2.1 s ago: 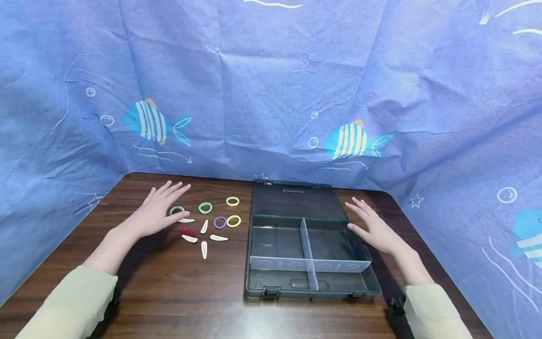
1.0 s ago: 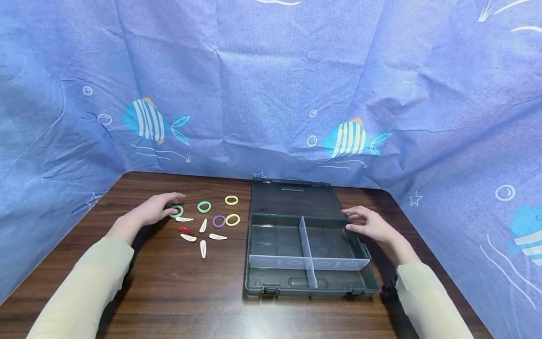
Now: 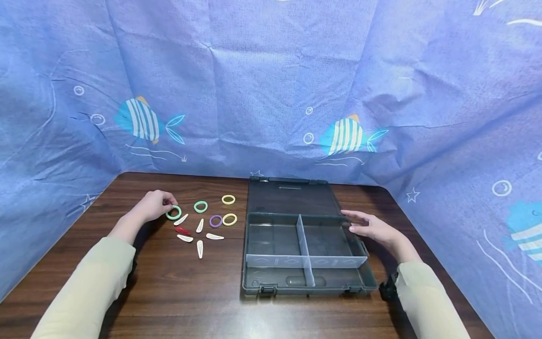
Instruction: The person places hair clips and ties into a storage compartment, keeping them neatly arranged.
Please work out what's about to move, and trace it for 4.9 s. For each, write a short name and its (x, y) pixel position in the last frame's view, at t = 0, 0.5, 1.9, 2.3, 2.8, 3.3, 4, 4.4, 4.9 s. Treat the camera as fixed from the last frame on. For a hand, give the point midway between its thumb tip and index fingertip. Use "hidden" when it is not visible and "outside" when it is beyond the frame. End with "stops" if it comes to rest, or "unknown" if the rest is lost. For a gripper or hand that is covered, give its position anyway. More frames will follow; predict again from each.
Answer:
green hair tie: (174, 213) (178, 209) (209, 198) (223, 194) (245, 192) (269, 193) (305, 194) (320, 204) (333, 218)
left hand: (171, 208) (173, 204) (206, 192) (220, 188) (244, 184) (269, 185) (306, 186) (323, 196) (337, 211)

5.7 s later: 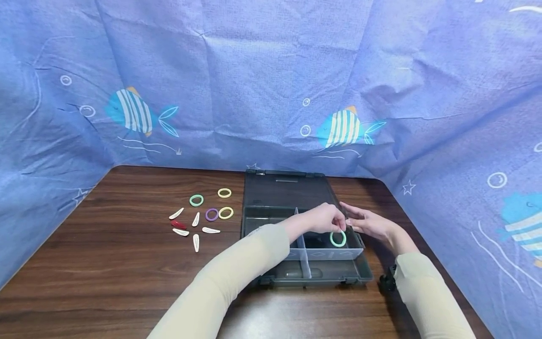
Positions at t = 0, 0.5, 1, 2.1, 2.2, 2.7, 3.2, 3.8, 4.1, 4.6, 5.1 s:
green hair tie: (338, 237) (341, 248) stops
left hand: (344, 233) (346, 242) (344, 246) (336, 245) (335, 247) (329, 254) (312, 251) (275, 239) (259, 233) (224, 228) (207, 218)

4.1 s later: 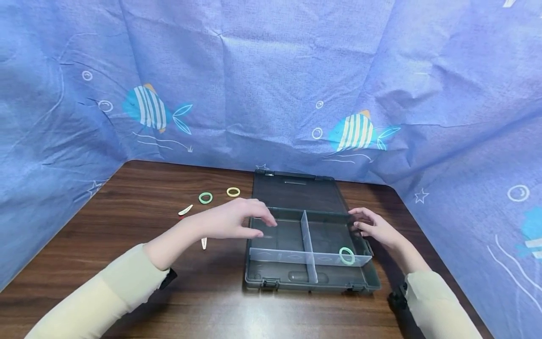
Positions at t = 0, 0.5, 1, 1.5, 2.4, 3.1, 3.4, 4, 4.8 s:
purple hair tie: (221, 213) (221, 213) (221, 213) (221, 213) (220, 213) (218, 215) (218, 212) (221, 205) (238, 197)
left hand: (268, 233) (234, 227) (217, 216) (216, 208) (218, 211) (217, 210) (218, 208) (222, 202) (240, 191)

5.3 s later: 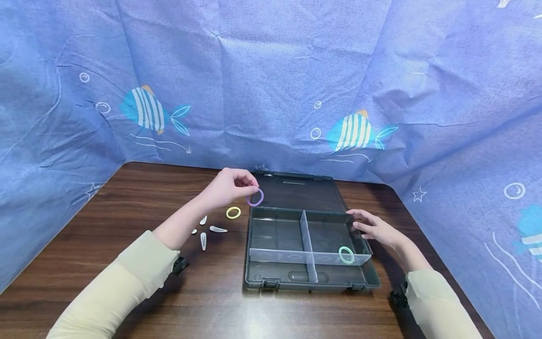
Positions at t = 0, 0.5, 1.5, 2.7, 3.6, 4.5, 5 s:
purple hair tie: (255, 197) (273, 195) (314, 206) (334, 223) (330, 250) (329, 255) (329, 256)
left hand: (257, 191) (277, 188) (319, 200) (340, 219) (338, 247) (338, 248) (336, 240)

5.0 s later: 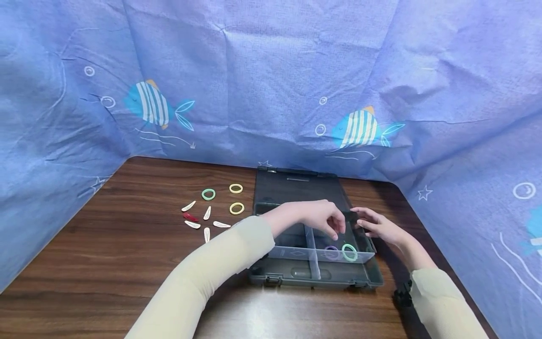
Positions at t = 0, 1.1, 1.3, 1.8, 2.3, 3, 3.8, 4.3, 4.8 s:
left hand: (340, 238) (306, 222) (293, 215) (262, 203) (243, 202) (237, 205) (232, 208) (235, 208) (240, 204)

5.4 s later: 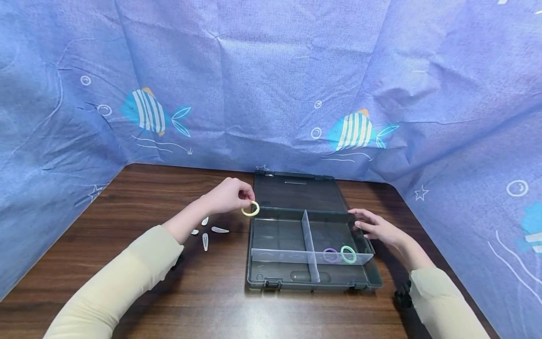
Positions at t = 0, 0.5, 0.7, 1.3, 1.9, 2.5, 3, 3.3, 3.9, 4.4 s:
yellow hair tie: (250, 208) (265, 205) (273, 203) (301, 205) (322, 213) (335, 224) (330, 239) (328, 246) (320, 251) (318, 254)
left hand: (250, 205) (266, 200) (274, 197) (304, 200) (327, 207) (342, 221) (339, 238) (336, 246) (325, 252) (325, 254)

